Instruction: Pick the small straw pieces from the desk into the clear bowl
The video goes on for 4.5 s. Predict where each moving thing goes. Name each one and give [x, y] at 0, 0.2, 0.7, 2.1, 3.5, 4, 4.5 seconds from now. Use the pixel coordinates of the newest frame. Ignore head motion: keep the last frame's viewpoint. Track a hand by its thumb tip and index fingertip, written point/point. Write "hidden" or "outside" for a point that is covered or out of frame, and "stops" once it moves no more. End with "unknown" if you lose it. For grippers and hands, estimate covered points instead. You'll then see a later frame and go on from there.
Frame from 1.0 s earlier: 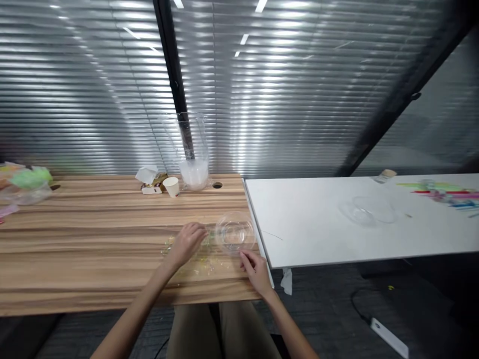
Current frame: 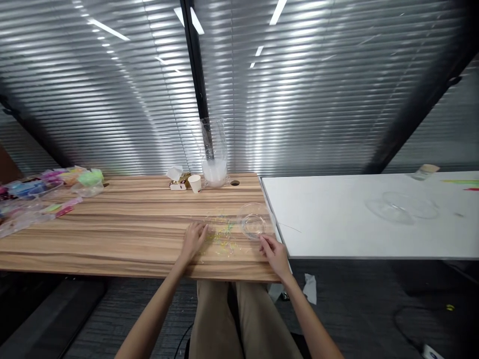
left hand: [208, 228]/[210, 229] [211, 228]/[211, 230] [214, 226]/[216, 229] [216, 220]/[219, 223] [185, 243]/[184, 244] [250, 214]/[252, 218] [222, 231]/[220, 232]
right hand: [262, 238]/[257, 237] [262, 238]/[258, 238] [260, 239]/[256, 239] [261, 238]/[254, 241] [254, 240]/[250, 236] [258, 229]/[253, 230] [263, 192]/[260, 199]

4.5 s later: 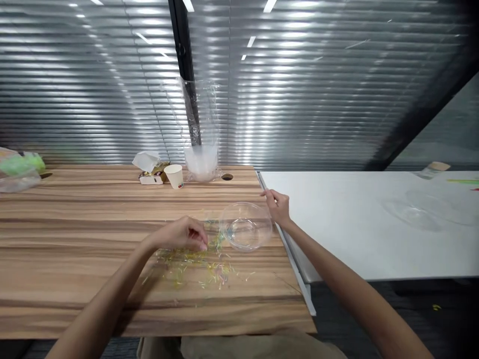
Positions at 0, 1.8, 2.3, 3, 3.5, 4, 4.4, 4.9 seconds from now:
pinch of small blue straw pieces: hidden hidden [208, 265] [210, 250] [242, 221] hidden hidden hidden
right hand: [267, 191]/[262, 200] [259, 197]/[258, 207] [259, 196]/[257, 206] [256, 198]/[256, 209] stops

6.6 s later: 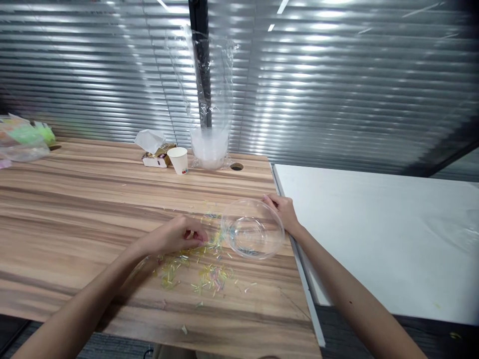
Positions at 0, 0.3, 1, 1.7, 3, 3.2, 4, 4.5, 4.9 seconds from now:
pinch of small blue straw pieces: [205, 241] [203, 242] [196, 253] [196, 251] [198, 252] [197, 251] [198, 249] [198, 247] [202, 238]
left hand: [202, 242]/[203, 246] [201, 242]/[204, 244] [193, 255]/[194, 252] [192, 250]/[194, 255] [196, 251]/[194, 258] [195, 251]/[195, 257] [194, 249]/[192, 255] [198, 249]/[192, 255] [202, 237]/[197, 244]
right hand: [264, 196]/[268, 210] [263, 197]/[267, 210] [262, 198]/[266, 210] [260, 199]/[269, 212] [259, 200]/[261, 211] stops

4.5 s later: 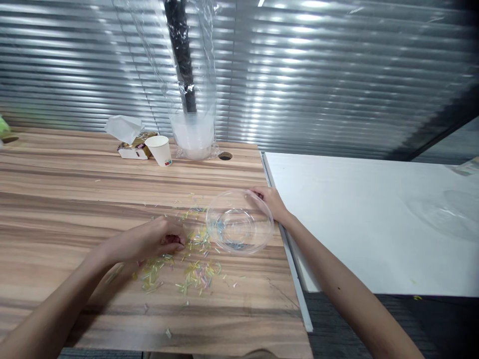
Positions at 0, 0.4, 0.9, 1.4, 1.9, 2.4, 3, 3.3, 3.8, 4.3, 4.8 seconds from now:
pinch of small blue straw pieces: [183, 245] [187, 235] [185, 231] [184, 234] [187, 232] stops
left hand: [183, 246]/[176, 254] [187, 234]/[181, 242] [182, 233]/[181, 238] [182, 235]/[180, 239] [186, 231]/[179, 238] [185, 231]/[183, 238] [189, 234]/[187, 242] stops

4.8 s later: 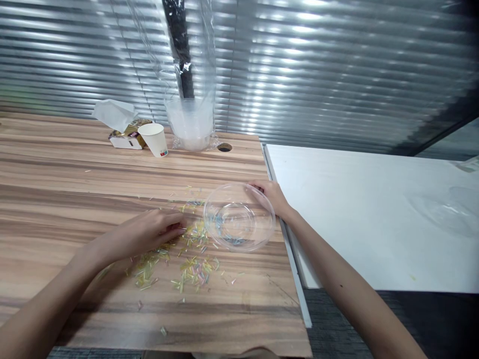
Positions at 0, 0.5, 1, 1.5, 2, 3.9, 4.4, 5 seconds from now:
pinch of small blue straw pieces: [185, 228] [184, 229] [184, 227] [183, 216] [182, 214] [183, 221] stops
left hand: [185, 231]/[181, 238] [183, 231]/[180, 237] [182, 229]/[180, 235] [177, 215]/[180, 220] [177, 213]/[179, 220] [181, 222]/[178, 227] unknown

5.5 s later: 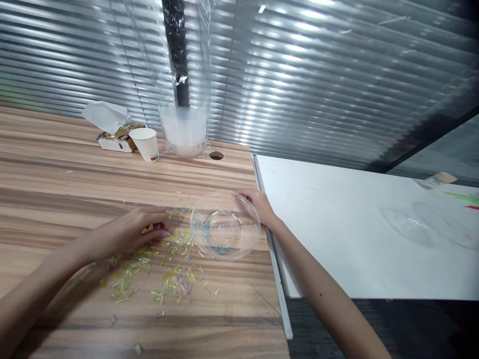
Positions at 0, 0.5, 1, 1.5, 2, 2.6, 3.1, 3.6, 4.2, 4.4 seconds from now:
pinch of small blue straw pieces: [167, 231] [163, 221] [158, 224] [157, 221] [132, 212] [132, 220] [132, 221] [128, 207] [136, 226] [132, 222]
left hand: [167, 230]/[164, 238] [163, 222]/[163, 222] [154, 225]/[152, 233] [144, 247]/[155, 230] [133, 215]/[137, 215] [120, 224]/[132, 225] [118, 224]/[128, 227] [126, 206]/[129, 212] [128, 228]/[138, 230] [124, 230]/[135, 228]

